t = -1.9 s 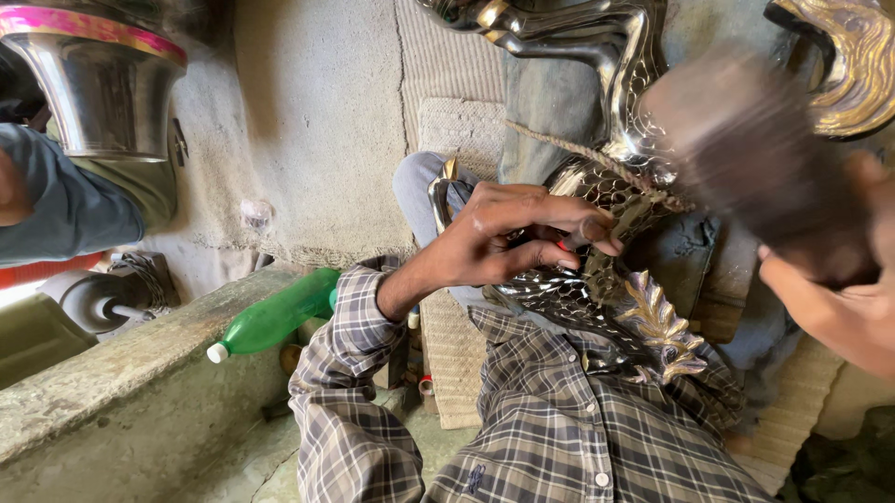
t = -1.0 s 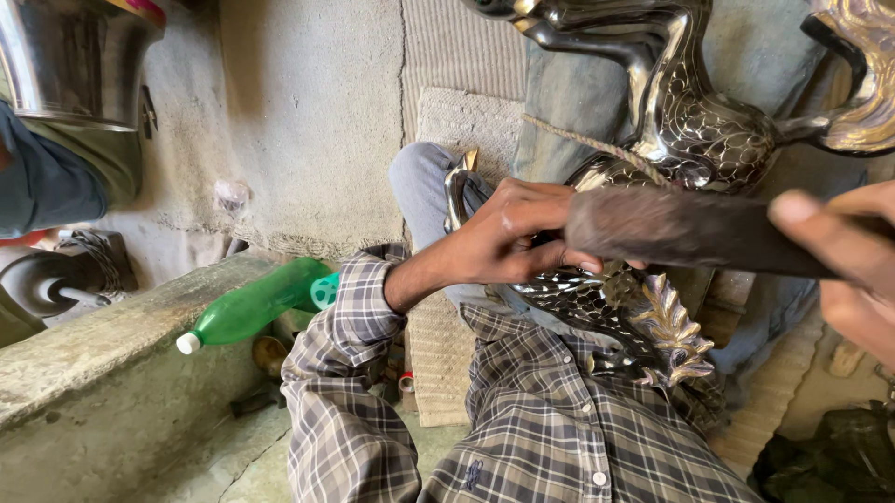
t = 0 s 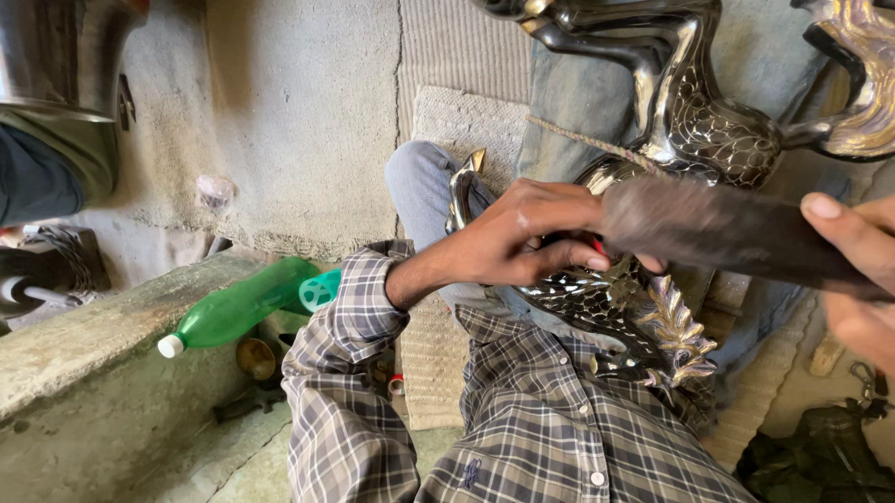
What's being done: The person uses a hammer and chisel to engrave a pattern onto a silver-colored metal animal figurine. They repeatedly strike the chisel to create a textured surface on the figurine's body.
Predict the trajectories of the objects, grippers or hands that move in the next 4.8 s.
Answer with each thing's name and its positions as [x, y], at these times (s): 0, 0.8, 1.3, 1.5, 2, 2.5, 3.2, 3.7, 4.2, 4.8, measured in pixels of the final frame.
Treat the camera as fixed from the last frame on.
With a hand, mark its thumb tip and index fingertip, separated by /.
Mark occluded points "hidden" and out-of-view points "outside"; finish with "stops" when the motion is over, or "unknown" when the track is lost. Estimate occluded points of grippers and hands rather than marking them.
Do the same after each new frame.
dark wooden mallet bar: [755, 235] [858, 312] [871, 278] [877, 261] [751, 227] [763, 236] [812, 229] [850, 298] [856, 341] [838, 325]
red chisel with long dark steel head: [598, 246] [599, 245] [593, 244] [592, 241] [588, 240] [583, 241] [578, 244] hidden hidden [625, 239]
left hand: [603, 255]/[645, 216] [588, 262]/[635, 227] [586, 264]/[628, 238] [584, 257]/[632, 221] [579, 257]/[621, 231] [575, 256]/[614, 236] [561, 257]/[600, 238] outside unknown
right hand: [822, 272]/[822, 230] [813, 286]/[828, 287] unknown

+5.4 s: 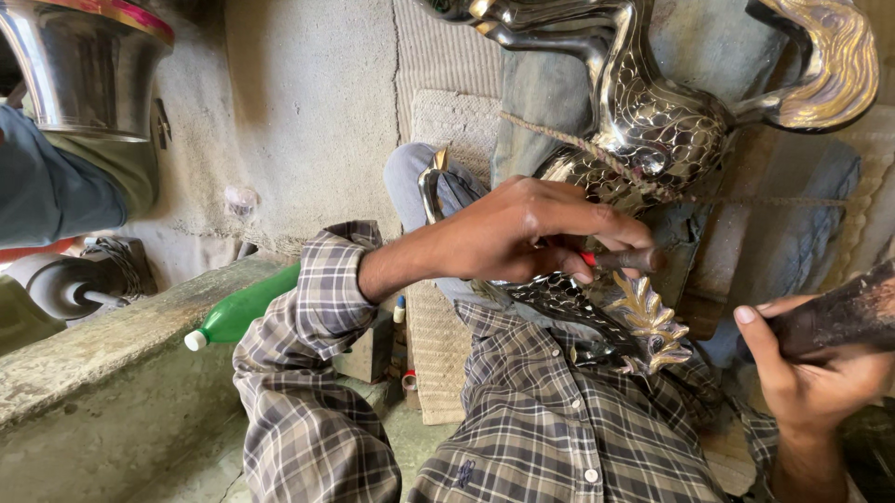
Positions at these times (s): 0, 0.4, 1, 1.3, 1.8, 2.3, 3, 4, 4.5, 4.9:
dark wooden mallet bar: [839, 321] [855, 374] [860, 351] [731, 289] [722, 282] [728, 278] [720, 278] [752, 265] [763, 265] [727, 271]
left hand: [588, 266]/[642, 240] [567, 250]/[639, 247] [562, 249]/[629, 251] [555, 243]/[631, 250] [552, 244]/[628, 251] [546, 247]/[630, 249] [557, 245]/[632, 244] [560, 245]/[624, 244] [573, 256]/[629, 247] [566, 250]/[627, 245]
right hand: [755, 317]/[774, 321] [804, 340]/[816, 348] [794, 336]/[817, 332] [767, 336]/[794, 313] [775, 332]/[796, 327] [754, 311]/[772, 290] [751, 308]/[786, 276] [772, 313]/[802, 292] [775, 316]/[799, 298] [787, 305]/[800, 282]

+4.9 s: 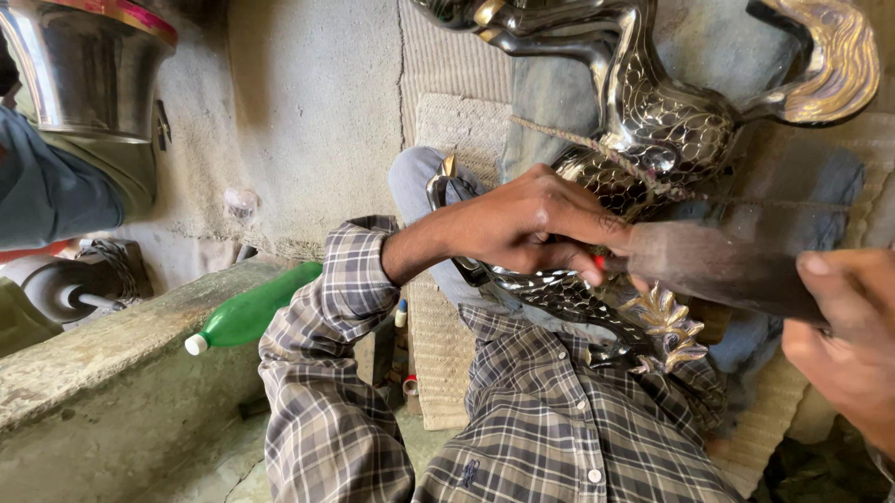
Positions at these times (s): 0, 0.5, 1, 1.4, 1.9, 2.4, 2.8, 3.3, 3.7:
dark wooden mallet bar: [734, 272] [777, 263] [891, 308] [866, 301] [857, 269] [815, 308] stops
red chisel with long dark steel head: [608, 263] [611, 261] [541, 167] [488, 202] [470, 218] [374, 239] [402, 284] [431, 324] [430, 326]
left hand: [578, 251]/[642, 245] [574, 246]/[631, 243] [553, 196]/[560, 149] [507, 215]/[477, 159] [491, 227]/[458, 174] [393, 230]/[351, 199] [419, 267]/[392, 256] [446, 315]/[426, 303] [449, 318]/[429, 303]
right hand: [796, 305]/[808, 283] [795, 300]/[807, 298] [844, 288]/[858, 289] [814, 268]/[842, 268] [815, 282]/[892, 262] [843, 309]/[888, 295] [830, 334]/[863, 337] [829, 356]/[841, 338] outside

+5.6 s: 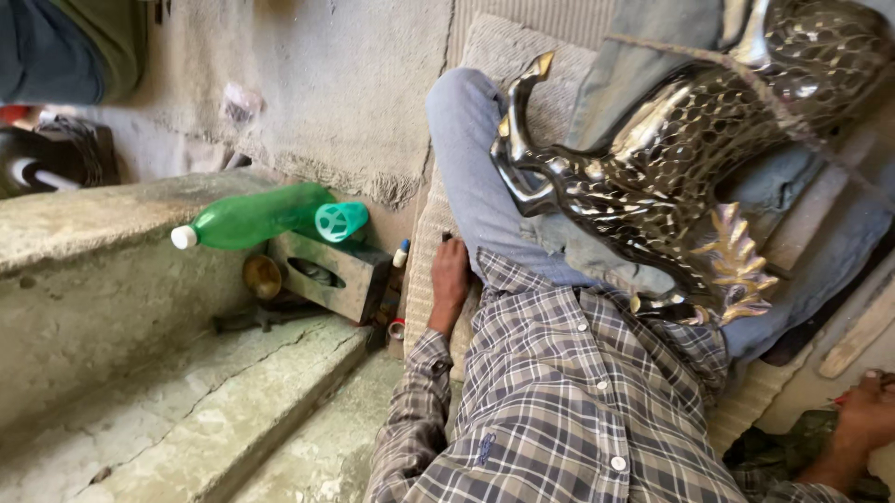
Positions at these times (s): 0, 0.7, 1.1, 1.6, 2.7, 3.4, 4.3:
dark wooden mallet bar: [832, 307] [832, 307] [862, 266] outside outside outside outside
red chisel with long dark steel head: [447, 239] [456, 245] [463, 249] [463, 249] [463, 249] [463, 249] hidden
red chisel with short steel head: hidden [506, 163] [561, 127] [587, 104] [740, 111] stops
left hand: [465, 243]/[464, 228] [507, 188]/[514, 146] [563, 158]/[567, 100] [596, 137]/[593, 82] [725, 145]/[783, 82] [706, 149]/[759, 92] [714, 147]/[767, 91]

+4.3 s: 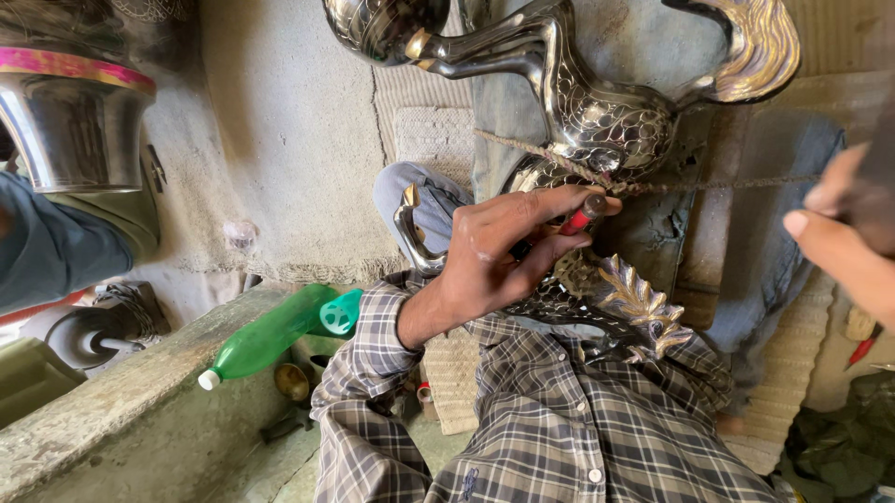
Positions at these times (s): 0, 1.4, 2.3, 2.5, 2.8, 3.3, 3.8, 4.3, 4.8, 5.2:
dark wooden mallet bar: [873, 182] [839, 125] [724, 148] [710, 158] [712, 158] [687, 180] [734, 128] [672, 187] [696, 164] [802, 162]
red chisel with short steel head: [578, 221] [583, 223] [584, 224] [585, 223] [583, 223] [582, 223] [583, 222] [576, 226] [579, 225] [515, 194]
left hand: [575, 243]/[588, 203] [578, 242]/[596, 192] [576, 247]/[592, 199] [578, 247]/[596, 198] [574, 245]/[595, 194] [567, 242]/[593, 196] [567, 245]/[587, 197] [567, 243]/[586, 200] [564, 247]/[584, 201] [526, 221]/[522, 157]
right hand: [798, 228]/[767, 175] [773, 221]/[796, 150] [784, 226]/[765, 163] [783, 236]/[780, 147] [773, 230]/[773, 149] [766, 227]/[761, 138] [765, 222]/[759, 179] [772, 215]/[755, 188] [777, 229]/[774, 153] [762, 238]/[771, 213]

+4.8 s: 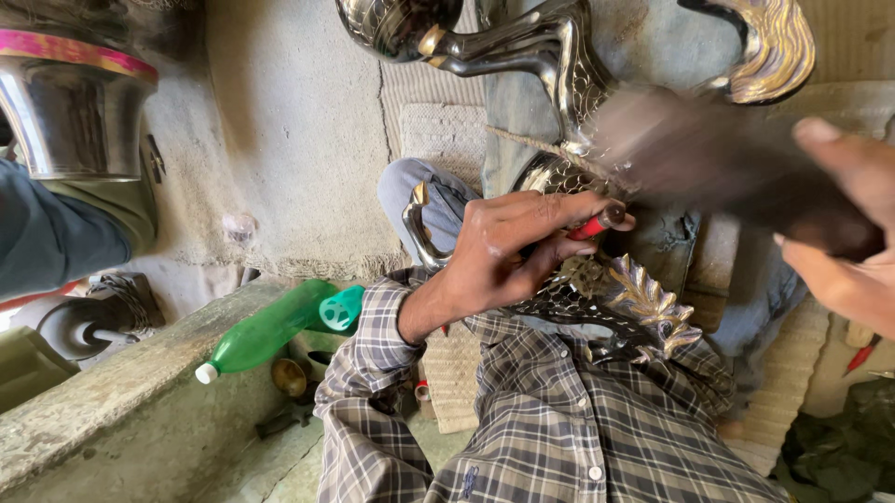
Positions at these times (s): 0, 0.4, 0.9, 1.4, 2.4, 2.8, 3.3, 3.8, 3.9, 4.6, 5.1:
dark wooden mallet bar: [741, 170] [845, 159] [845, 267] [886, 259] [792, 153] [829, 147] [705, 205] [724, 194] [754, 186] [745, 170] [681, 188]
red chisel with short steel head: [592, 226] [526, 194] [567, 222] [580, 236] [587, 235] [590, 235] [583, 240] [588, 237] [588, 237] [562, 218] [560, 225]
left hand: [574, 248]/[599, 202] [537, 222]/[534, 157] [572, 245]/[581, 190] [572, 257]/[596, 210] [576, 261]/[600, 215] [575, 258]/[605, 215] [579, 261]/[607, 223] [579, 263]/[602, 217] [578, 264]/[602, 221] [558, 233]/[576, 185] [551, 236]/[577, 196]
right hand: [789, 233]/[790, 157] [771, 241]/[781, 217] [781, 264]/[823, 253] [809, 268]/[833, 261] [759, 256]/[767, 176] [763, 244]/[771, 193] [774, 250]/[808, 163] [793, 238]/[802, 178] [795, 243]/[791, 190] [791, 209]/[786, 165] [786, 235]/[795, 187]

